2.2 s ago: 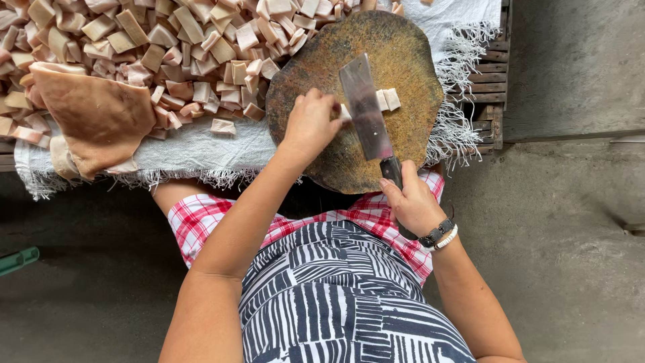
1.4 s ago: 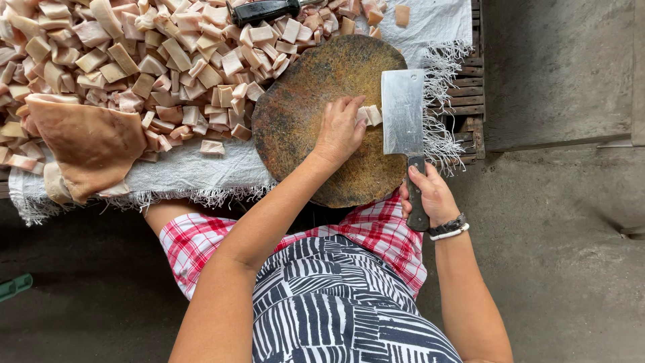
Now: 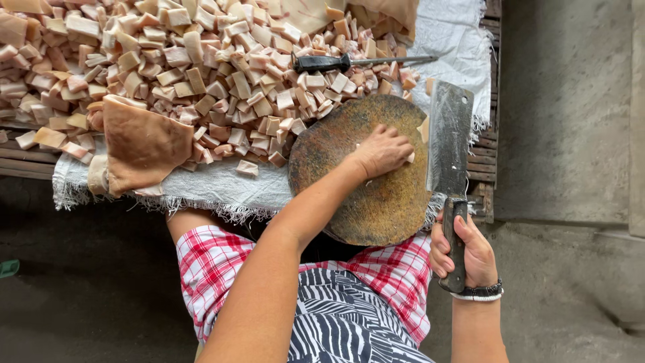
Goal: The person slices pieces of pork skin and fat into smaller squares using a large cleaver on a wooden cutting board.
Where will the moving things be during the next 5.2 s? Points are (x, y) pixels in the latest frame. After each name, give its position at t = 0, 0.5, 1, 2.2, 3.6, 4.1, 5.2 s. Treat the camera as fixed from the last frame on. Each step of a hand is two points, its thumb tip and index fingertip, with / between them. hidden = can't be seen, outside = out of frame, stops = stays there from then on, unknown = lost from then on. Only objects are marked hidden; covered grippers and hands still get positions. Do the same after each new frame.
large steel cleaver with black handle: (450, 161) (424, 138) (364, 128) outside (528, 15) (506, 48) (420, 189)
bunch of small pork skin squares: (407, 156) (332, 133) (305, 131) hidden hidden hidden hidden
pale cream sheet of pork skin: (307, 12) (307, 12) (307, 12) outside (377, 53) stops
pork skin slab with pink meat patch: (388, 12) (388, 12) (388, 12) (388, 12) outside outside (368, 163)
left hand: (410, 166)/(405, 155) (339, 136)/(350, 134) (266, 87)/(298, 98) (368, 16)/outside outside outside (325, 159)/(316, 142)
right hand: (464, 218)/(443, 217) (444, 200)/(421, 201) (392, 182)/(372, 188) (415, 56)/(426, 54) (486, 89)/(497, 87) (475, 112)/(480, 109) (411, 241)/(418, 236)

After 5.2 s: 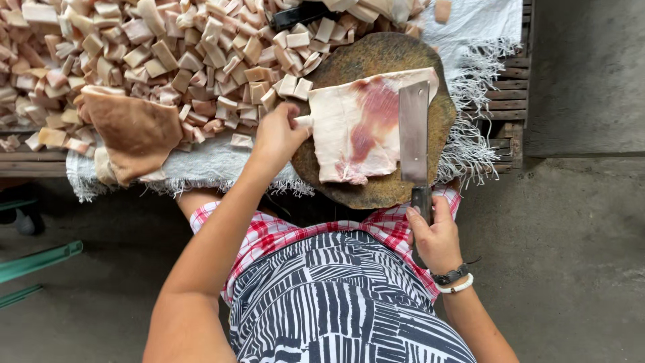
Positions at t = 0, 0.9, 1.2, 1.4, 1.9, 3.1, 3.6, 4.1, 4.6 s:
large steel cleaver with black handle: (415, 151) (379, 151) (357, 158) (344, 160) (339, 156) (326, 168) (325, 163) (343, 119) (336, 146)
pork skin slab with pink meat patch: (365, 123) (350, 127) (370, 122) (365, 119) (365, 118) (350, 124) (354, 124) (358, 118) (372, 118)
left hand: (308, 130)/(296, 112) (307, 148)/(299, 130) (300, 137)/(299, 131) (303, 144)/(305, 131) (298, 131)/(295, 128) (280, 155)/(270, 138) (283, 132)/(277, 128) (289, 131)/(293, 123) (271, 97)/(291, 92)
right hand: (409, 211)/(416, 204) (382, 218)/(392, 208) (372, 223)/(381, 214) (362, 222)/(373, 215) (356, 210)/(369, 205) (358, 220)/(373, 211) (347, 212)/(362, 202) (363, 189)/(372, 179) (365, 204)/(362, 196)

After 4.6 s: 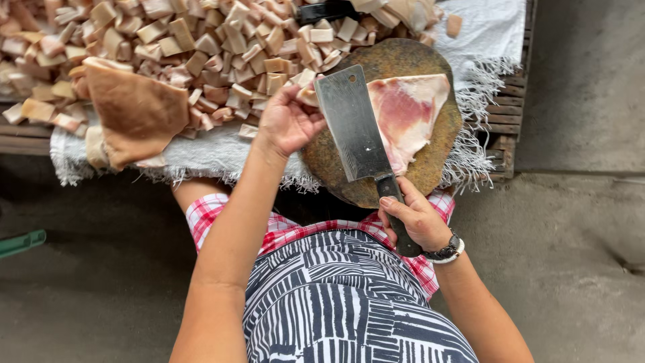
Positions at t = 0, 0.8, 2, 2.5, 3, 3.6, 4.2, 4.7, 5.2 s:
large steel cleaver with black handle: (360, 141) (450, 153) (433, 143) (409, 145) (485, 106) (404, 137) (408, 147) (427, 122) (581, 106)
pork skin slab with pink meat patch: (401, 116) (416, 119) (392, 118) (346, 141) (348, 144) (349, 143) (346, 150) (354, 147) (357, 138)
left hand: (296, 86)/(317, 83) (408, 112)/(379, 106) (367, 125)/(372, 115) (323, 145)/(327, 145) (321, 153)/(327, 153) (326, 149)/(308, 114) (357, 126)/(365, 125) (375, 120)/(377, 107) (353, 87)/(353, 58)
right hand: (386, 200)/(381, 192) (439, 208)/(449, 202) (428, 206)/(435, 197) (410, 205)/(423, 193) (445, 192)/(458, 188) (406, 195)/(421, 190) (410, 206)/(427, 200) (425, 175)/(434, 170) (491, 177)/(509, 176)

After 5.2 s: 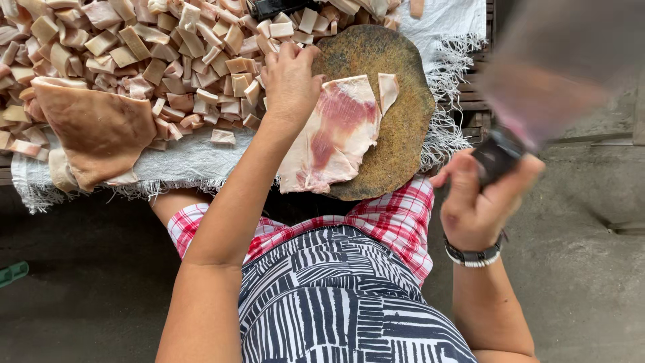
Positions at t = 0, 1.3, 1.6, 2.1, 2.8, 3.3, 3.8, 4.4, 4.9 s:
large steel cleaver with black handle: (544, 81) (386, 91) (390, 143) (392, 153) (394, 164) (378, 125) (408, 120) (423, 75) (379, 116)
pork skin slab with pink meat patch: (331, 133) (329, 136) (325, 139) (328, 145) (327, 142) (338, 160) (337, 128) stops
short tapered pork skin strip: hidden hidden (377, 88) (377, 88) (377, 88) (384, 93) (392, 88) (403, 89) (403, 89)
left hand: (320, 81)/(316, 51) (337, 100)/(342, 94) (332, 106)/(343, 98) (350, 125)/(356, 115) (347, 109)/(353, 108) (357, 146)/(342, 147) (335, 91)/(333, 62) (318, 87)/(318, 74) (330, 88)/(334, 64)
right hand: (463, 163)/(482, 159) (401, 157)/(413, 152) (405, 201)/(417, 196) (402, 209)/(417, 204) (411, 226)/(426, 219) (394, 181)/(409, 173) (408, 181)/(418, 177) (422, 159)/(433, 156) (383, 173)/(400, 167)

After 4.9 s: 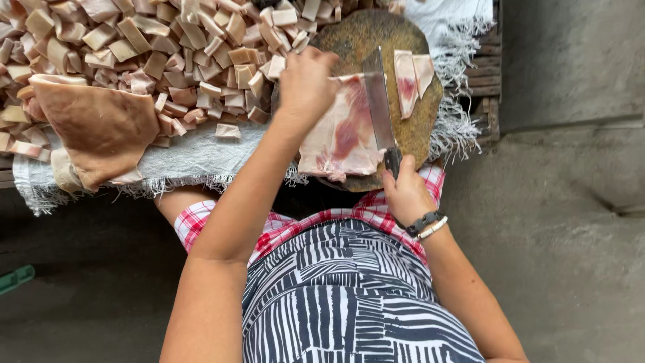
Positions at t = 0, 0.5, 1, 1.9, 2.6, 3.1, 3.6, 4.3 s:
large steel cleaver with black handle: (381, 113) (383, 112) (386, 103) (357, 78) (378, 118) (400, 158) (374, 115) (403, 141)
pork skin slab with pink meat patch: (341, 126) (343, 139) (340, 120) (333, 138) (337, 138) (339, 141) (339, 147) (331, 136)
long pork skin strip with pink patch: hidden hidden hidden (374, 89) (375, 97) (375, 97) (370, 90) (368, 77)
left hand: (330, 85)/(334, 59) (362, 107)/(362, 110) (333, 81)/(340, 75) (352, 121)/(356, 116) (348, 122)/(359, 116) (346, 126)/(356, 114) (338, 122)/(344, 120) (339, 138)/(335, 120)
right hand: (386, 172)/(403, 166) (383, 173)/(401, 168) (401, 169)/(417, 162) (388, 139)/(401, 127) (406, 177)/(420, 169) (425, 211)/(440, 202) (404, 173)/(418, 161) (425, 201)/(441, 193)

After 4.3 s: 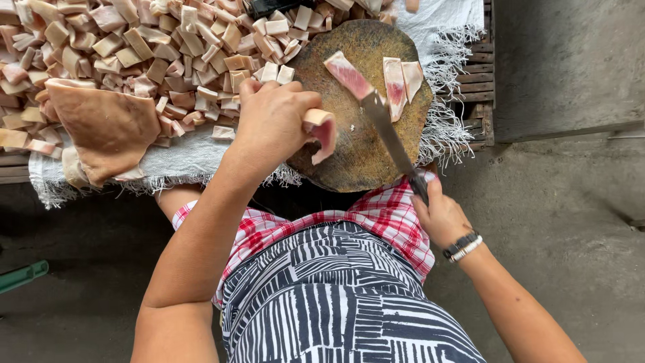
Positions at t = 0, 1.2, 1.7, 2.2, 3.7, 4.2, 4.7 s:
large steel cleaver with black handle: (391, 141) (394, 141) (504, 36) (363, 100) (378, 124) (376, 117) (332, 53)
pork skin slab with pink meat patch: (310, 131) (338, 112) (331, 110) (338, 118) (348, 118) (348, 121) (341, 123)
long pork skin strip with pink patch: (351, 78) (358, 47) stops
left hand: (321, 134)/(316, 117) (309, 97)/(305, 59) (275, 83)/(268, 54) (321, 94)/(311, 65) (324, 86)/(316, 75) (324, 89)/(316, 72) (327, 93)/(334, 81)
right hand: (414, 199)/(429, 191) (402, 200)/(414, 196) (438, 123)/(457, 113) (393, 155)/(405, 144) (407, 181)/(421, 170) (405, 173)/(419, 164) (367, 112)/(381, 103)

